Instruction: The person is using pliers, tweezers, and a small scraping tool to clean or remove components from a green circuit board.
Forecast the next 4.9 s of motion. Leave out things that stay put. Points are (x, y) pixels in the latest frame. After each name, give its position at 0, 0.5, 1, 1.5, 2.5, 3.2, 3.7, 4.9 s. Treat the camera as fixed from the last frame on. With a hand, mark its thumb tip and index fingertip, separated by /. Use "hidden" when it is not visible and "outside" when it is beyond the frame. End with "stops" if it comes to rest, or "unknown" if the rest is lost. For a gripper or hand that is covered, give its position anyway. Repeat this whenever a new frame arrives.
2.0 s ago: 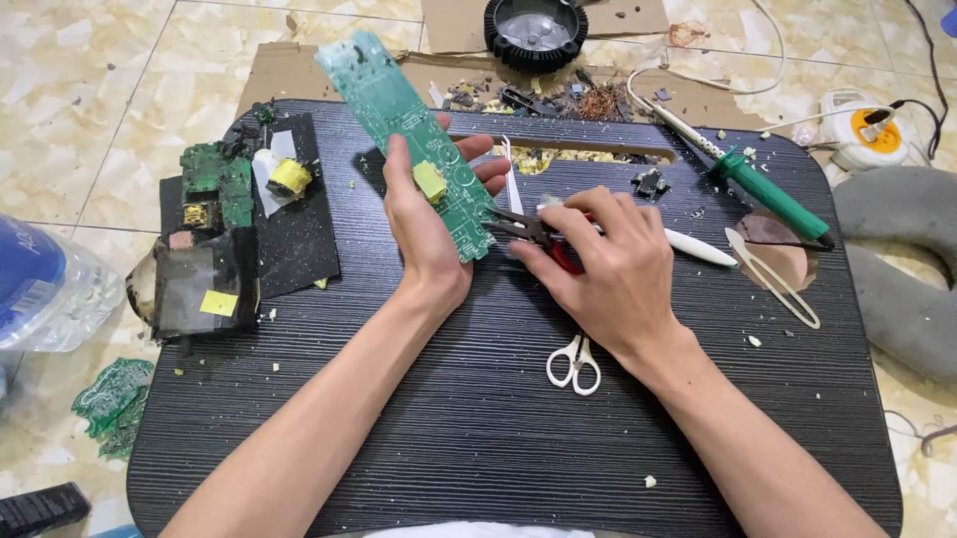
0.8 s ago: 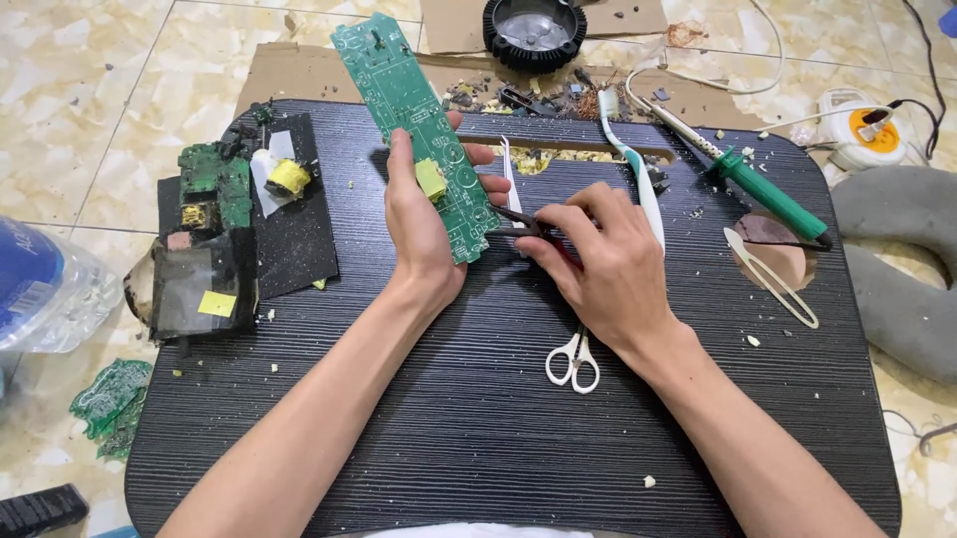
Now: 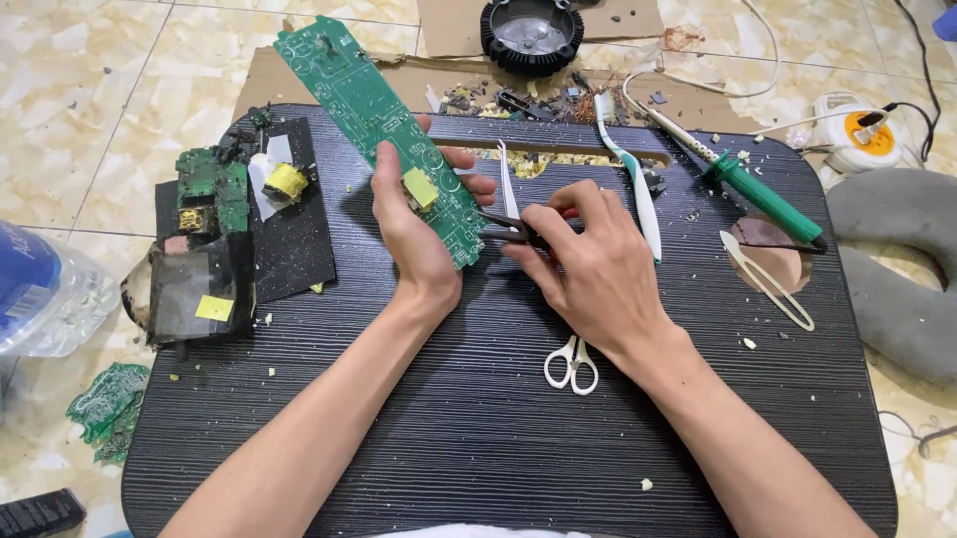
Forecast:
long green circuit board: (386, 140) (385, 129) (407, 129) (427, 144) (465, 169) (473, 171) (478, 176) (491, 176)
red-handled pliers: (534, 235) (523, 239) (523, 245) (542, 236) (526, 251) (531, 254) (526, 257) (524, 265)
left hand: (375, 143)/(428, 117) (387, 148)/(435, 122) (404, 149)/(457, 125) (382, 130)/(461, 113) (431, 128)/(505, 145) (443, 127)/(512, 152) (451, 130)/(516, 161) (462, 131)/(527, 169)
right hand: (511, 239)/(526, 217) (499, 240)/(527, 233) (497, 246)/(524, 237) (508, 237)/(551, 225) (489, 260)/(548, 262) (496, 260)/(554, 260) (494, 261)/(552, 264) (490, 271)/(547, 270)

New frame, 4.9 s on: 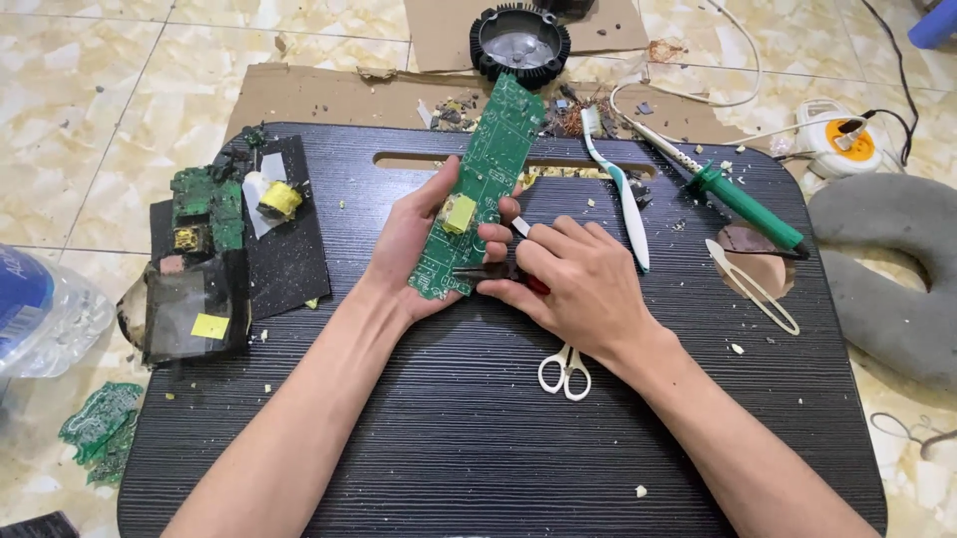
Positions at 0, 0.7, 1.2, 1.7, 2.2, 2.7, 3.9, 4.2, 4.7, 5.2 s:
long green circuit board: (478, 187) (457, 174) (452, 169) (433, 169) (439, 174) (443, 175) (418, 175) (419, 167) (413, 172) (391, 172)
red-handled pliers: (513, 273) (518, 273) (529, 255) (524, 244) (508, 243) (510, 246) (563, 240) stops
metal tweezers: (520, 226) (520, 226) (520, 226) (520, 226) (520, 226) (520, 226) (484, 201) (479, 185) (495, 228) (472, 253)
left hand: (450, 144)/(514, 179) (420, 133)/(489, 162) (412, 128)/(484, 147) (385, 138)/(458, 136) (394, 140)/(465, 140) (397, 140)/(468, 140) (361, 147)/(438, 139) (370, 147)/(441, 134) (367, 146)/(437, 134) (347, 147)/(414, 130)
right hand: (480, 280)/(536, 278) (485, 273)/(539, 278) (501, 255)/(554, 270) (523, 248)/(531, 235) (516, 248)/(513, 231) (523, 247)/(518, 235) (507, 216)/(527, 209) (500, 197)/(508, 195) (520, 228)/(494, 215) (500, 255)/(491, 252)

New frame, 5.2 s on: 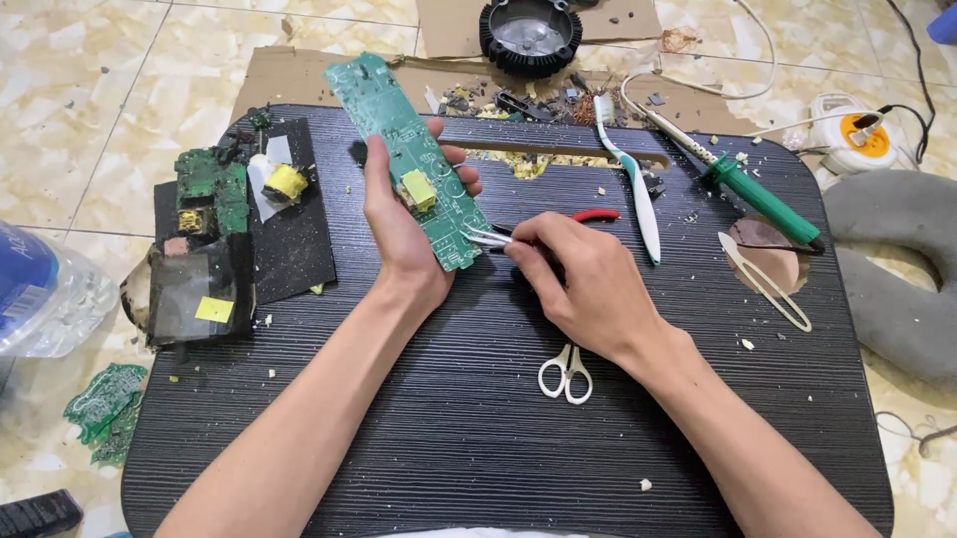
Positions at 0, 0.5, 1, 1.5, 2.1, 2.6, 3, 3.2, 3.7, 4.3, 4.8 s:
long green circuit board: (408, 160) (404, 159) (399, 157) (397, 161) (392, 161) (392, 164) (392, 165) (391, 166) (394, 180) (394, 165) (380, 172)
left hand: (366, 133)/(433, 118) (362, 126)/(436, 116) (352, 128)/(440, 124) (431, 144)/(438, 139) (436, 147)/(436, 140) (434, 148)/(432, 141) (430, 148)/(428, 140) (429, 149)/(426, 141) (430, 160)/(430, 156) (432, 147)/(431, 140) (421, 157)/(416, 148)
right hand: (516, 246)/(508, 243) (523, 254)/(514, 249) (512, 254)/(512, 250) (503, 249)/(514, 249) (511, 250)/(514, 258) (501, 247)/(519, 251) (495, 247)/(514, 254) (497, 247)/(517, 257) (497, 245)/(518, 258) (505, 244)/(521, 256) (492, 243)/(518, 256)

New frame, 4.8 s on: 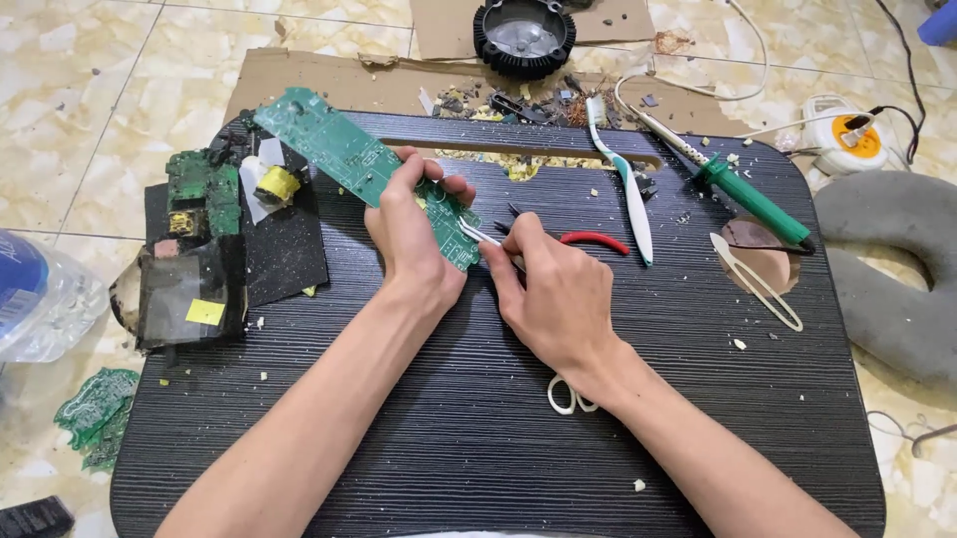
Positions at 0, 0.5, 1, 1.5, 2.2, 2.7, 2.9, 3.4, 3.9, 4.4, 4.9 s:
left hand: (413, 158)/(408, 150) (410, 159)/(406, 156) (425, 156)/(412, 147) (365, 133)/(421, 139) (353, 143)/(422, 141) (361, 137)/(419, 153) (387, 139)/(423, 156) stops
right hand: (485, 244)/(511, 256) (483, 240)/(512, 254) (482, 244)/(512, 254) (499, 238)/(500, 233) (492, 242)/(498, 241) (493, 243)/(496, 252) (495, 240)/(500, 245) (499, 238)/(505, 242) (490, 239)/(498, 237) (490, 237)/(505, 246) (490, 238)/(504, 248)

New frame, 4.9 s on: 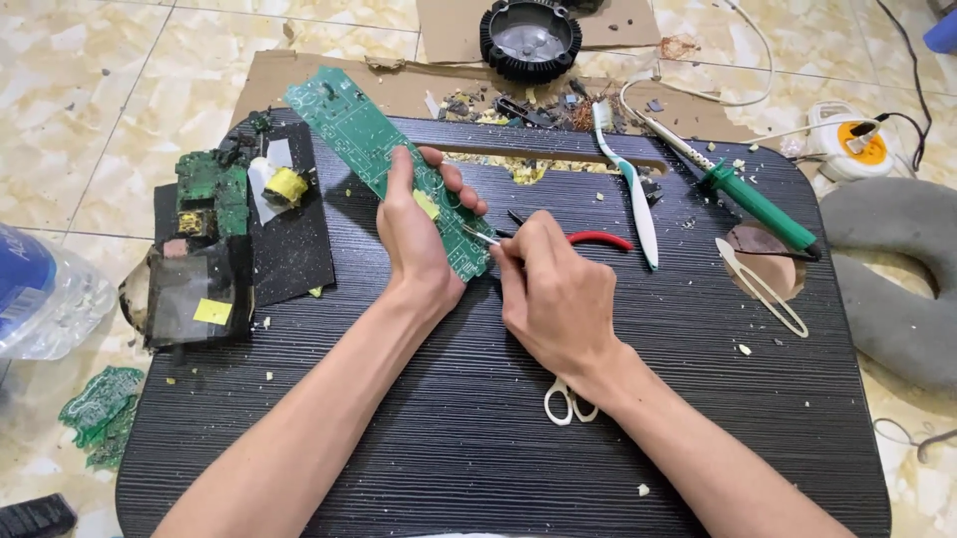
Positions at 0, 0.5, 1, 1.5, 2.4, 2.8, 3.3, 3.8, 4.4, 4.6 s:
long green circuit board: (390, 170) (390, 170) (385, 169) (393, 166) (400, 160) (414, 166) (408, 162) (403, 166) (415, 164) (411, 166)
metal tweezers: (495, 241) (495, 242) (506, 237) (503, 245) (501, 244) (518, 240) (506, 245) (497, 243) (513, 247) (500, 247)
left hand: (392, 147)/(429, 156) (393, 146)/(428, 157) (386, 145)/(425, 153) (389, 140)/(438, 143) (407, 139)/(452, 150) (437, 150)/(465, 140) (432, 150)/(449, 161) (426, 148)/(439, 145) (440, 152)/(459, 141) (434, 154)/(451, 146)

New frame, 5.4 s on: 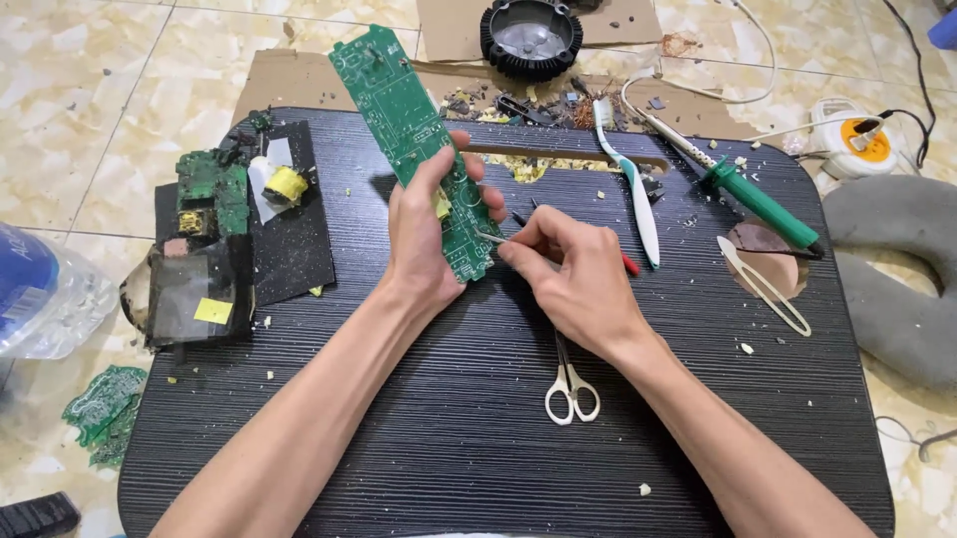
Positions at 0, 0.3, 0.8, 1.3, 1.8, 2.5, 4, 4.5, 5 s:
left hand: (445, 147)/(464, 133) (430, 153)/(441, 143) (455, 142)/(474, 130) (435, 143)/(448, 136) (441, 154)/(452, 139) (449, 157)/(454, 146) (462, 167)/(467, 155) stops
right hand: (507, 252)/(510, 255) (516, 244)/(520, 261) (514, 256)/(518, 255) (511, 242)/(525, 239) (502, 242)/(524, 256) (504, 240)/(527, 267) (506, 252)/(528, 265) stops

